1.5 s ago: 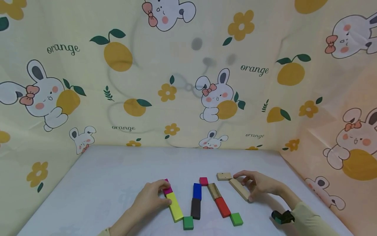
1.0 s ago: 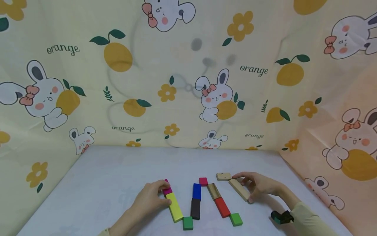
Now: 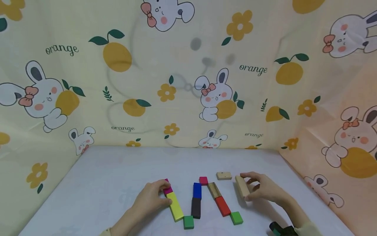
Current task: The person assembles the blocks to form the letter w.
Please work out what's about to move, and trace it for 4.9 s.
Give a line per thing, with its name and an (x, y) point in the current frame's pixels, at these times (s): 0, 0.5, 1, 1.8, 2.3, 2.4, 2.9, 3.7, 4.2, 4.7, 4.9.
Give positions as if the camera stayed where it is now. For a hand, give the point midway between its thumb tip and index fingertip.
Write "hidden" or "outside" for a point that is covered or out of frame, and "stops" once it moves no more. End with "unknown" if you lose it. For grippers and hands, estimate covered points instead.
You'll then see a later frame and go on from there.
long plain wooden block: (242, 187) (246, 200) (243, 201) stops
right hand: (245, 185) (250, 197) (249, 200) stops

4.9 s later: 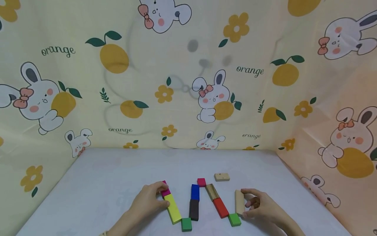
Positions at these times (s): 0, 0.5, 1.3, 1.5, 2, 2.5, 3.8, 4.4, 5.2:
short plain wooden block: (222, 177) (222, 177) (222, 177) (222, 176) (223, 176) (229, 179) (229, 180) (231, 180) (239, 181)
right hand: (245, 202) (245, 187) (230, 171) (228, 172) (229, 175) (235, 178) (234, 178) (236, 178) (243, 180)

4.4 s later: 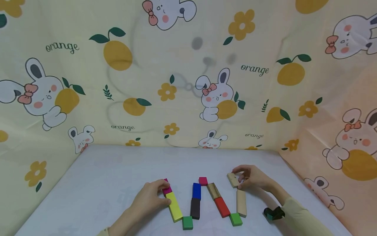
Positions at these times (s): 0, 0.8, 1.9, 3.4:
short plain wooden block: (233, 180) (241, 181) (241, 182) (241, 184)
right hand: (238, 178) (245, 180) stops

